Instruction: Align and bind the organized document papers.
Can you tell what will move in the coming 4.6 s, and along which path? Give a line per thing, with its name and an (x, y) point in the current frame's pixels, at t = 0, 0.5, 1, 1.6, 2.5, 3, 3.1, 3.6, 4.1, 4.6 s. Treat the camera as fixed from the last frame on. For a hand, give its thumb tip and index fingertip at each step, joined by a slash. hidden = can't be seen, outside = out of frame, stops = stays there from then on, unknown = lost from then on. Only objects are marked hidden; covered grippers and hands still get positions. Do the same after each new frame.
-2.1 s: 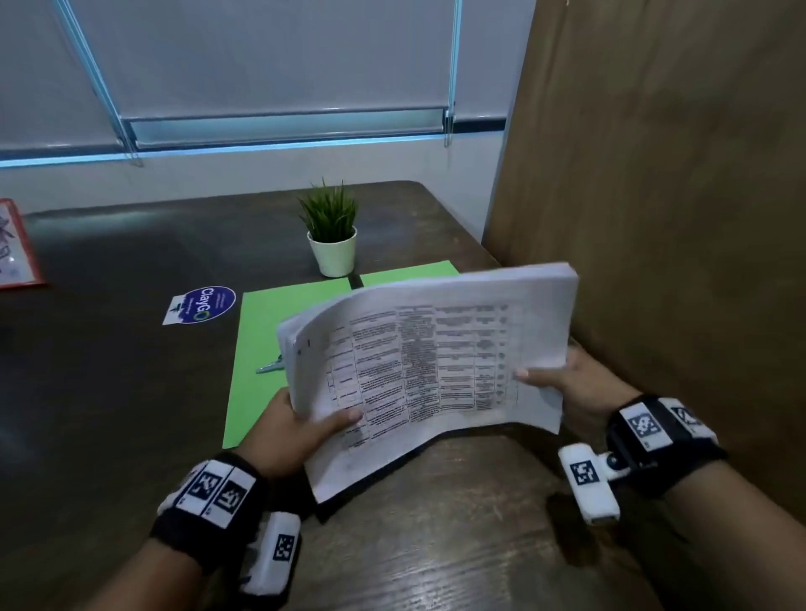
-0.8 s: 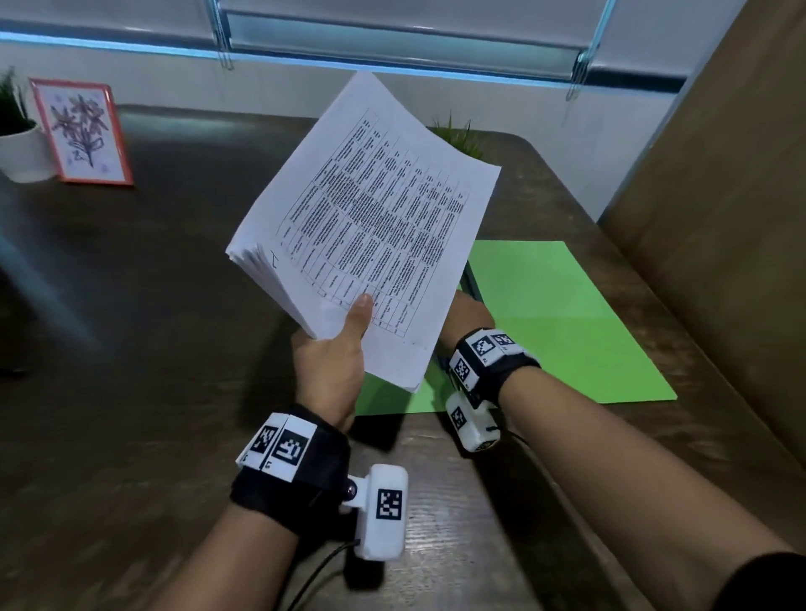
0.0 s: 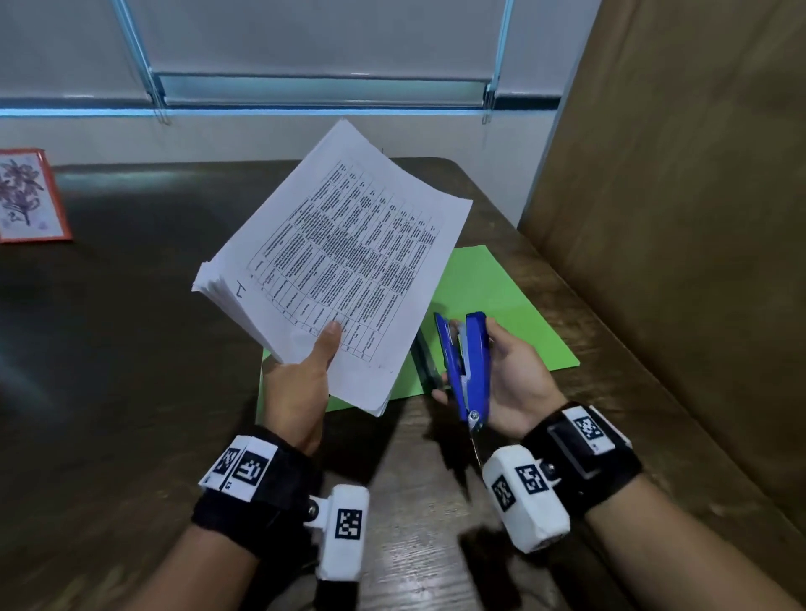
stack of printed white papers: (343, 258) (390, 252) (378, 273) (356, 285) (355, 327) (350, 372) (349, 370) (355, 373) (353, 359) (312, 289)
blue stapler: (466, 365) (464, 375) (446, 402) (429, 442) (428, 471) (423, 497) (423, 503) (427, 508) (465, 456) (465, 458)
left hand: (341, 322)/(327, 317) (380, 339)/(378, 344) (365, 332)/(360, 338) (355, 333)/(355, 342) (358, 368)/(354, 374) (385, 419)/(393, 436) (398, 430)/(402, 446) (399, 433)/(404, 448) (395, 434)/(387, 428) (400, 302)/(402, 304)
right hand: (485, 313)/(447, 334) (436, 310)/(448, 341) (417, 343)/(398, 388) (406, 379)/(381, 420) (394, 407)/(384, 450) (383, 437)/(377, 480) (383, 438)/(379, 480) (386, 441)/(379, 494) (438, 487)/(466, 453) (432, 342)/(451, 313)

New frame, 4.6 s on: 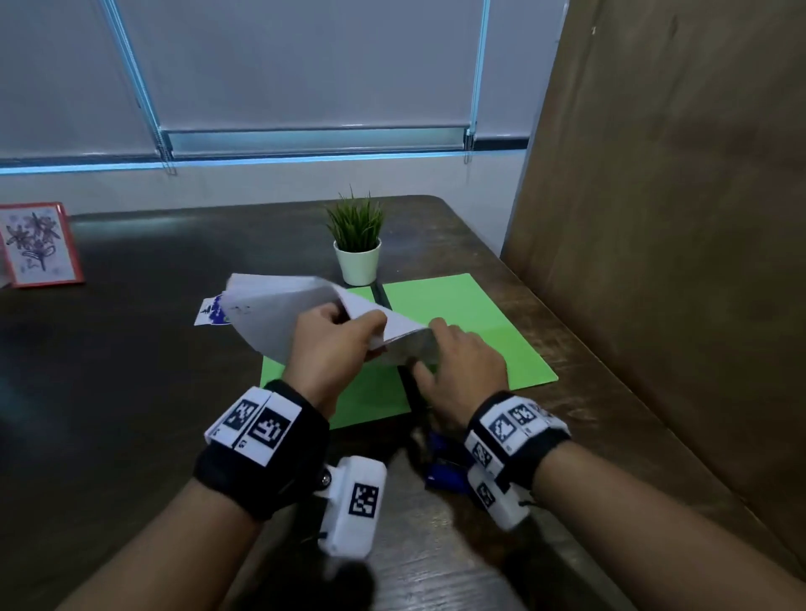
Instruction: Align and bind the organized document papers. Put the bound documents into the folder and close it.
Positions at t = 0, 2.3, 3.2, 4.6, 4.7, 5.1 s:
stack of printed white papers: (302, 315) (449, 260) (455, 266) (440, 343) (442, 340) (435, 335)
left hand: (379, 323)/(380, 324) (432, 339)/(426, 336) (424, 331)/(425, 335) (395, 322)/(390, 303) (395, 321)/(390, 303) (389, 311)/(387, 309)
right hand: (412, 360)/(429, 333) (482, 281)/(479, 278) (494, 293)/(491, 283) (405, 287)/(412, 286) (410, 280)/(415, 284) (405, 286)/(413, 288)

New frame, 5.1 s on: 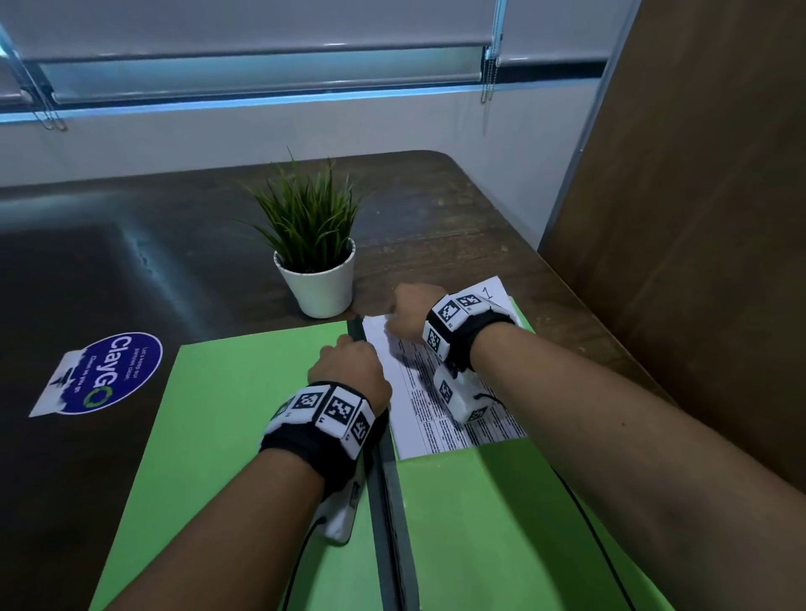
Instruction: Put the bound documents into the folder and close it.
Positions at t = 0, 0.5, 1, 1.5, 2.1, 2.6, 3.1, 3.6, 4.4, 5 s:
stack of printed white papers: (447, 409) (459, 422) (466, 421) (466, 420) (468, 419) (465, 419) (465, 419) (460, 412) (478, 435) (478, 435)
green folder: (382, 472) (382, 472) (382, 472) (382, 472) (382, 472) (382, 472) (382, 472) (382, 472) (345, 518) (359, 510)
left hand: (369, 377)/(366, 367) (361, 362)/(372, 355) (364, 356)/(377, 344) (360, 352)/(376, 337) (355, 356)/(374, 337) (359, 351)/(378, 339) (363, 353)/(375, 345) (345, 388)/(319, 369) unknown
right hand: (397, 323)/(409, 327) (426, 317)/(435, 322) (458, 321)/(459, 327) (495, 327)/(486, 330) (507, 331)/(492, 335) (509, 325)/(504, 328) (524, 324)/(508, 334) (516, 361)/(533, 320) (575, 524)/(602, 514) (574, 523)/(601, 507)

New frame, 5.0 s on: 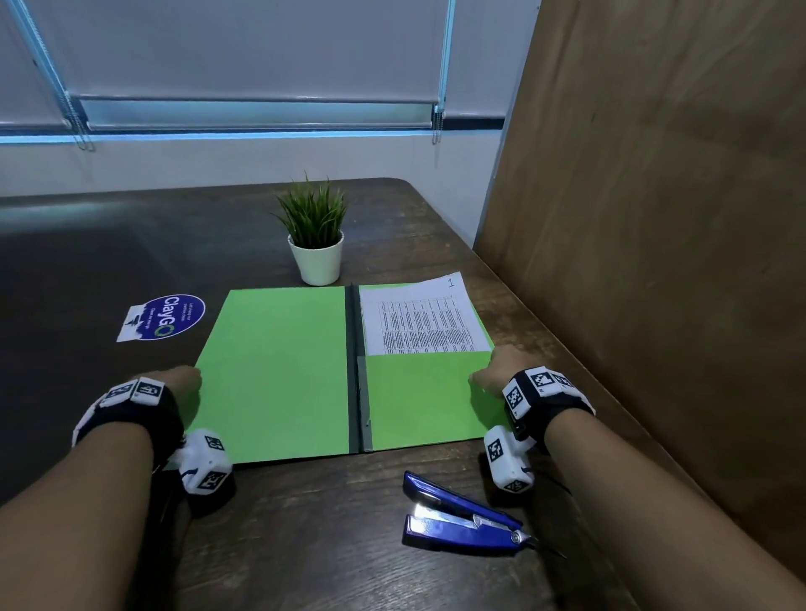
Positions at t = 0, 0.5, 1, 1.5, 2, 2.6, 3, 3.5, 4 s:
blue stapler: (461, 518) (461, 518) (461, 518) (461, 518) (461, 518) (440, 515) (410, 486) (342, 405) (343, 400)
green folder: (355, 365) (356, 364) (438, 341) (424, 357) (358, 360) (334, 382) (340, 378) (335, 372) (335, 372)
right hand: (478, 377)/(494, 371) (468, 371)/(493, 367) (511, 266)/(520, 285) (470, 358)/(494, 368) (404, 372)/(426, 381) (413, 523)/(430, 452) (434, 516)/(420, 468) (346, 404)/(347, 389) (371, 384)/(386, 368)

